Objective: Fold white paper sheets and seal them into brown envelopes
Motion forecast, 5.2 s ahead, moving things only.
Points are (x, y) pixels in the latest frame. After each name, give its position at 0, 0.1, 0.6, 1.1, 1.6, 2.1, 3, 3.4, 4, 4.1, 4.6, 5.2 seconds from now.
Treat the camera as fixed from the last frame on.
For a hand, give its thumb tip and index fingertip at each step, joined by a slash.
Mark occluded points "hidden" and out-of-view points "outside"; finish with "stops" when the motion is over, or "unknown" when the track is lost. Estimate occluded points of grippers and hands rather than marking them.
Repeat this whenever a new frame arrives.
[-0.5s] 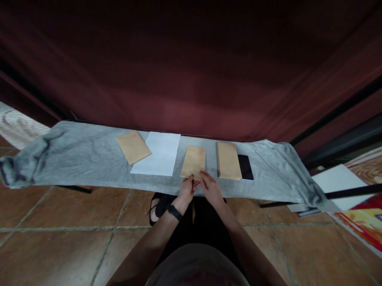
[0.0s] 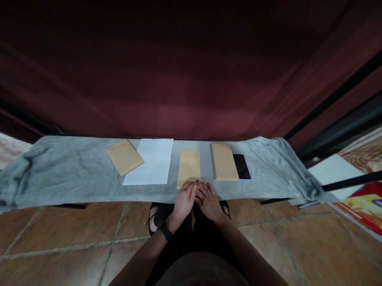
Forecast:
brown envelope: (189, 169) (189, 168) (190, 169) (190, 168) (190, 168) (190, 170) (191, 168) (198, 159) (224, 160) stops
left hand: (197, 187)/(198, 185) (200, 184)/(200, 176) (199, 167)/(198, 157) (196, 184)/(197, 174) (194, 204)/(195, 188) (191, 204)/(190, 187) (185, 183)/(182, 175) (194, 180)/(192, 175) (190, 189)/(192, 185) (189, 189)/(191, 185) (170, 182)/(164, 174) (156, 183)/(162, 179)
right hand: (196, 198)/(194, 187) (195, 198)/(193, 189) (197, 196)/(193, 186) (197, 197)/(194, 187) (197, 198)/(193, 188) (197, 200)/(194, 189) (193, 192)/(194, 181) (208, 175)/(207, 179) (224, 172)/(227, 180) (225, 172)/(227, 179) (227, 173)/(222, 179) (218, 181)/(217, 183)

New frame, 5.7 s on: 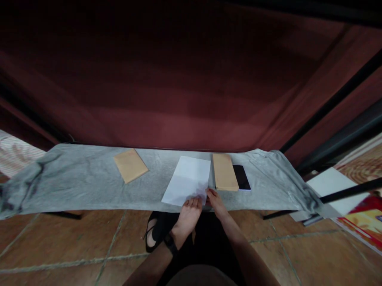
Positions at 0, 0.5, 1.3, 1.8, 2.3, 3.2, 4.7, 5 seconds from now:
left hand: (195, 207)/(202, 201) (175, 208)/(183, 196) (173, 208)/(180, 193) (167, 212)/(175, 207) (164, 200)/(169, 193) (168, 186)/(165, 179) (172, 179)/(168, 171) (185, 180)/(186, 171)

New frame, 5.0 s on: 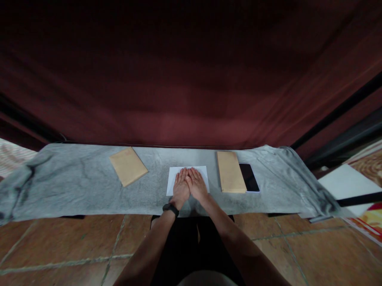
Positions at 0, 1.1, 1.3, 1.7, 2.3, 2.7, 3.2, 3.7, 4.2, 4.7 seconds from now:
white paper sheet: (187, 180) (187, 180) (188, 177) (194, 173) (189, 183) stops
left hand: (188, 182)/(189, 172) (176, 181)/(173, 173) (181, 178)/(180, 170) (184, 184)/(179, 177) (178, 188)/(171, 176) (185, 184)/(184, 175) (182, 182)/(178, 172) (182, 183)/(179, 173) (181, 184)/(179, 174) (173, 187)/(169, 177)
right hand: (188, 179)/(189, 172) (192, 187)/(195, 174) (184, 190)/(186, 175) (202, 175)/(199, 172) (198, 187)/(193, 185) (189, 182)/(191, 173) (197, 180)/(201, 170) (197, 180)/(201, 170) (188, 182)/(191, 172) (201, 185)/(204, 175)

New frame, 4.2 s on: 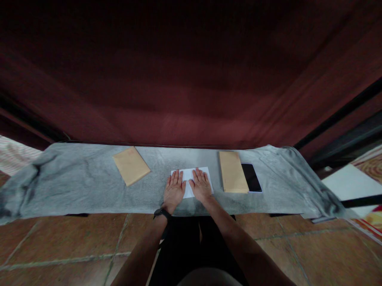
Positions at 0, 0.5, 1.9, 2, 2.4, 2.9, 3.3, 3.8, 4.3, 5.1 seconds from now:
white paper sheet: (190, 183) (190, 182) (190, 182) (191, 180) (190, 168) (194, 186) (194, 187) (193, 188) (193, 187) (192, 184)
left hand: (184, 183)/(182, 173) (176, 186)/(172, 176) (182, 203)/(176, 190) (182, 203)/(176, 190) (172, 203)/(169, 190) (205, 192)/(208, 183) (198, 180)/(198, 171) (176, 208)/(183, 195) (180, 204)/(182, 201) (179, 186)/(181, 186)
right hand: (191, 182)/(194, 171) (203, 184)/(207, 174) (207, 183)/(207, 182) (207, 178)/(205, 179) (205, 182)/(199, 179) (207, 208)/(199, 200) (206, 208)/(199, 200) (205, 207)/(199, 203) (208, 204)/(202, 200) (205, 186)/(206, 186)

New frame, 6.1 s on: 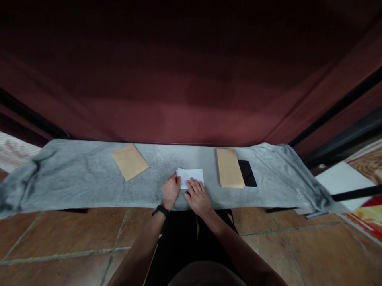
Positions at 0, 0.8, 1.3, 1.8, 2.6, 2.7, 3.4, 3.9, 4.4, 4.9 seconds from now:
left hand: (179, 178)/(178, 177) (197, 186)/(195, 176) (184, 186)/(180, 176) (183, 179)/(183, 173) (182, 181)/(178, 166) (181, 181)/(179, 166) (186, 187)/(182, 176) (192, 186)/(193, 175) (182, 184)/(179, 174) (193, 198)/(193, 184)
right hand: (186, 194)/(187, 182) (197, 189)/(195, 180) (200, 183)/(202, 173) (190, 193)/(193, 181) (207, 183)/(209, 176) (204, 185)/(203, 176) (199, 186)/(202, 176) (191, 179)/(190, 171) (198, 181)/(202, 171) (191, 195)/(191, 183)

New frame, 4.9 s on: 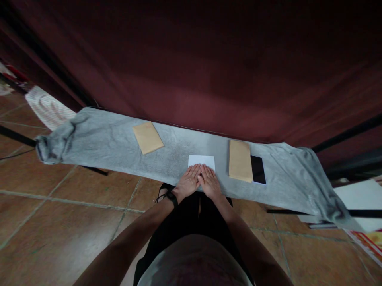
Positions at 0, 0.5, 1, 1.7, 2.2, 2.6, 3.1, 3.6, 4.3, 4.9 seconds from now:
brown envelope: (148, 137) (148, 137) (148, 137) (148, 137) (148, 137) (147, 137) (150, 138) (179, 162) (186, 176) (165, 175)
left hand: (201, 181)/(202, 169) (202, 184)/(200, 170) (190, 174)/(195, 169) (190, 153)/(193, 149) (198, 170)/(199, 161) (159, 155)/(155, 148) (157, 154)/(159, 151) (192, 184)/(196, 175) (190, 187)/(196, 165) (173, 183)/(174, 161)
right hand: (199, 177)/(201, 167) (205, 179)/(209, 168) (207, 177)/(210, 167) (210, 159)/(208, 161) (201, 168)/(201, 161) (202, 174)/(205, 164) (201, 172)/(203, 164) (192, 177)/(189, 172) (214, 176)/(211, 173) (212, 171)/(216, 169)

